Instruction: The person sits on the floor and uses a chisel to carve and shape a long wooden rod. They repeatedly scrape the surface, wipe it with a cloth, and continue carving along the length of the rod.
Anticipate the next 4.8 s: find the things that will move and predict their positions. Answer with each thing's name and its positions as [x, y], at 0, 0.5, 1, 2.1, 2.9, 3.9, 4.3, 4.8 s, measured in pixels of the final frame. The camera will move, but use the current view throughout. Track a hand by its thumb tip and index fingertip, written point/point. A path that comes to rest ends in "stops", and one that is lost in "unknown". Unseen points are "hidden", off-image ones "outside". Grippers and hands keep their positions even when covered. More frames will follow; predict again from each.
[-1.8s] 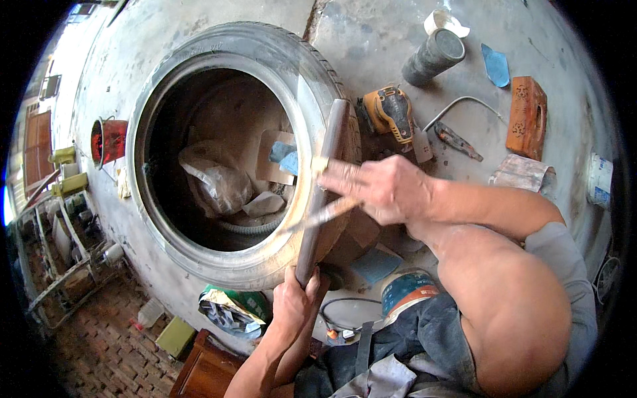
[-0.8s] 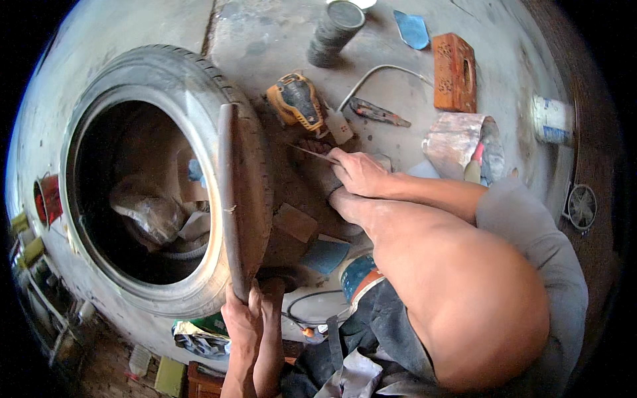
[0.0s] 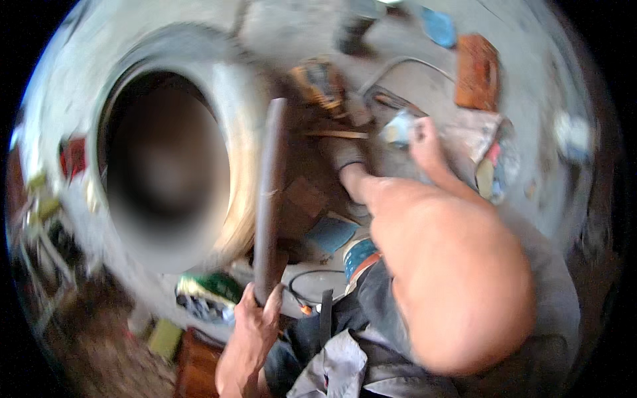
long dark wooden rod: [269, 199] [288, 277] [279, 265] [283, 258] [288, 262] [284, 257] [284, 257] [287, 262]
pale folded sanding cloth: [398, 127] [283, 153] [288, 208] [241, 228] [262, 270] [240, 234] [237, 223] [251, 257]
left hand: [279, 291]/[272, 287] [326, 330]/[320, 334] [319, 318]/[311, 326] [321, 316]/[312, 325] [321, 312]/[314, 320] stops
right hand: [412, 127]/[415, 125] [311, 132]/[281, 121] [306, 197]/[289, 185] [272, 236]/[241, 226] [283, 261]/[254, 255] [261, 248]/[237, 227] [263, 245]/[239, 220] [275, 255]/[243, 245]

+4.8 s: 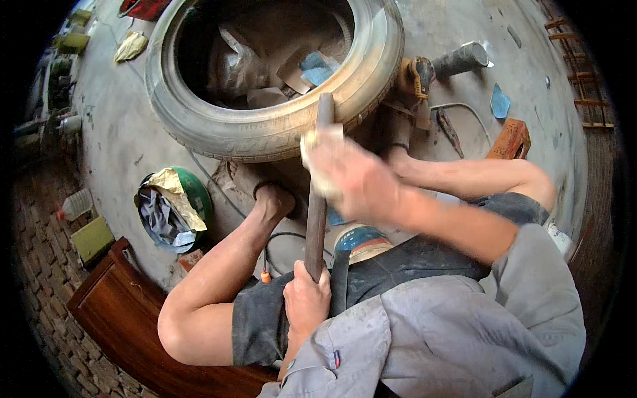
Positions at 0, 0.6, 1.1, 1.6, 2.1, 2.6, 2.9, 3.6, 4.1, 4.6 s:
long dark wooden rod: [317, 197] [322, 193] [321, 184] [331, 190] [330, 180] [335, 182] [330, 188] stops
pale folded sanding cloth: [320, 151] [326, 163] [315, 68] [241, 159] [250, 194] [378, 98] [361, 104] [355, 111] [352, 127] [334, 151]
right hand: [330, 172]/[313, 140] [337, 174]/[320, 151] [318, 85]/[308, 63] [254, 184]/[229, 155] [274, 206]/[243, 176] [383, 116]/[369, 85] [373, 126]/[348, 105] [372, 129]/[341, 112] [371, 137]/[341, 118] [353, 169]/[332, 145]

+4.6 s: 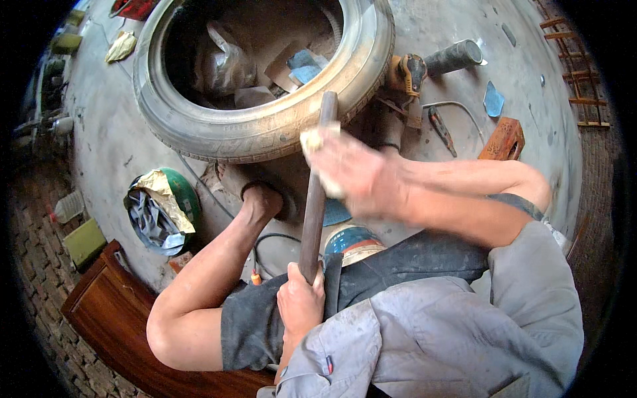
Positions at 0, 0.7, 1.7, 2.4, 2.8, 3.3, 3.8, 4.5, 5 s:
long dark wooden rod: [317, 191] [317, 188] [316, 188] [311, 194] [316, 188] [318, 171] [312, 189] [316, 183] [318, 182]
pale folded sanding cloth: [320, 151] [330, 114] [328, 110] [324, 121] [313, 193] [252, 187] [293, 116] hidden hidden
left hand: [320, 265]/[304, 276] [321, 265]/[303, 277] [321, 262]/[303, 273] [326, 261]/[309, 273] [328, 260]/[312, 269] [330, 262]/[315, 263] [321, 253]/[314, 266] [320, 251]/[315, 260] [320, 250]/[314, 259]
right hand: [341, 169]/[319, 145] [330, 161]/[319, 128] [327, 141]/[317, 116] [340, 165]/[321, 146] [331, 221]/[309, 208] [269, 204]/[244, 176] [315, 119]/[282, 91] [348, 241]/[318, 219] [344, 236]/[318, 211]

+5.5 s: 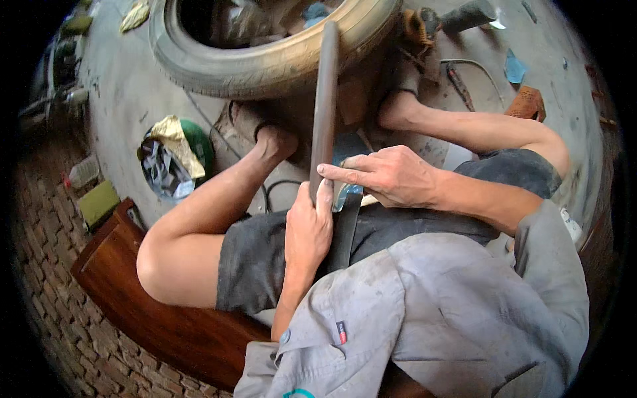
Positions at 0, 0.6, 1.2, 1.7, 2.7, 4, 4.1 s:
long dark wooden rod: [324, 111] [347, 87] [342, 49] [357, 53] [333, 22] [336, 11] [336, 12]
flat chisel with tan wrapped handle: [404, 65] [404, 65] [381, 64] [378, 60] [393, 79] [417, 101] [418, 103]
left hand: [322, 183]/[318, 191] [326, 162]/[329, 183] [339, 106]/[333, 125] [350, 94]/[341, 113] [281, 69]/[267, 79] [289, 51]/[285, 71] [290, 51]/[285, 71]
right hand: [368, 181]/[327, 163] [469, 73]/[459, 62] [388, 69]/[385, 57] [384, 65]/[380, 63] [404, 71]/[398, 55] [419, 79]/[430, 83] [420, 81]/[430, 85]

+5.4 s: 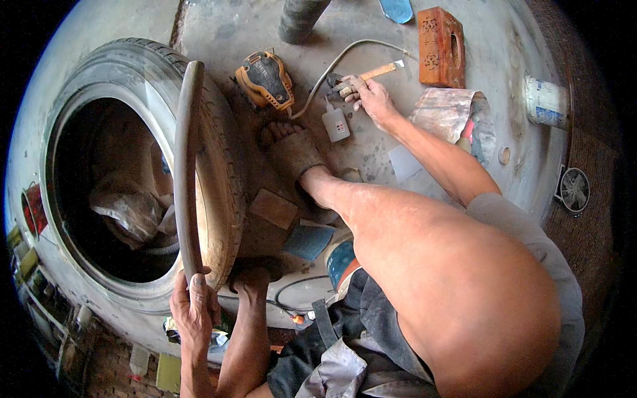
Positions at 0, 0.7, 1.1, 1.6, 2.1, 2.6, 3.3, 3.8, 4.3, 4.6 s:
long dark wooden rod: [185, 169] [185, 170] [191, 176] [195, 172] [197, 180] [197, 179] [197, 179] [198, 181] [191, 173] [191, 164]
flat chisel with tan wrapped handle: [366, 76] [365, 74] [373, 71] [265, 154] [252, 180] [252, 178] [250, 182] [248, 191] [373, 75] [380, 77]
left hand: [195, 273]/[206, 271] [196, 274]/[206, 271] [201, 275]/[211, 271] [214, 264]/[223, 256] [218, 263]/[227, 257] [219, 263]/[226, 253] [218, 264]/[225, 255] [220, 264]/[230, 260] [210, 269]/[223, 270] [208, 268]/[220, 268]
right hand: [353, 76]/[343, 82] [353, 75]/[343, 81] [362, 69]/[349, 72] [254, 150]/[234, 159] [244, 183]/[231, 187] [244, 180]/[230, 185] [241, 187]/[228, 190] [240, 195]/[227, 198] [367, 65]/[351, 74] [368, 72]/[357, 82]

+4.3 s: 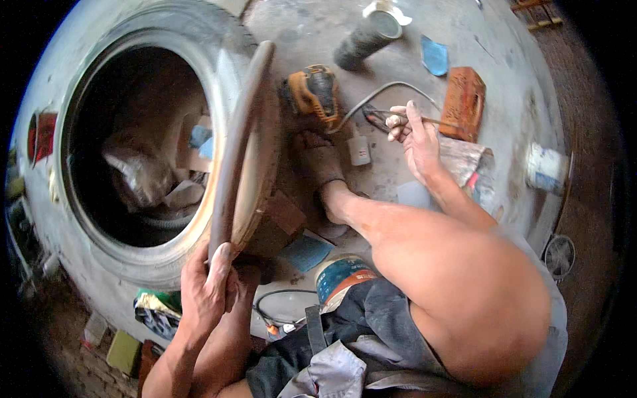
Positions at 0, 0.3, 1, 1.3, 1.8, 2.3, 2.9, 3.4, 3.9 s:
flat chisel with tan wrapped handle: [410, 116] [409, 120] [393, 119] [396, 126] [397, 135] [395, 130] stops
right hand: [409, 107]/[392, 110] [401, 113]/[388, 119] [384, 113]/[372, 116] [385, 119]/[373, 119] stops

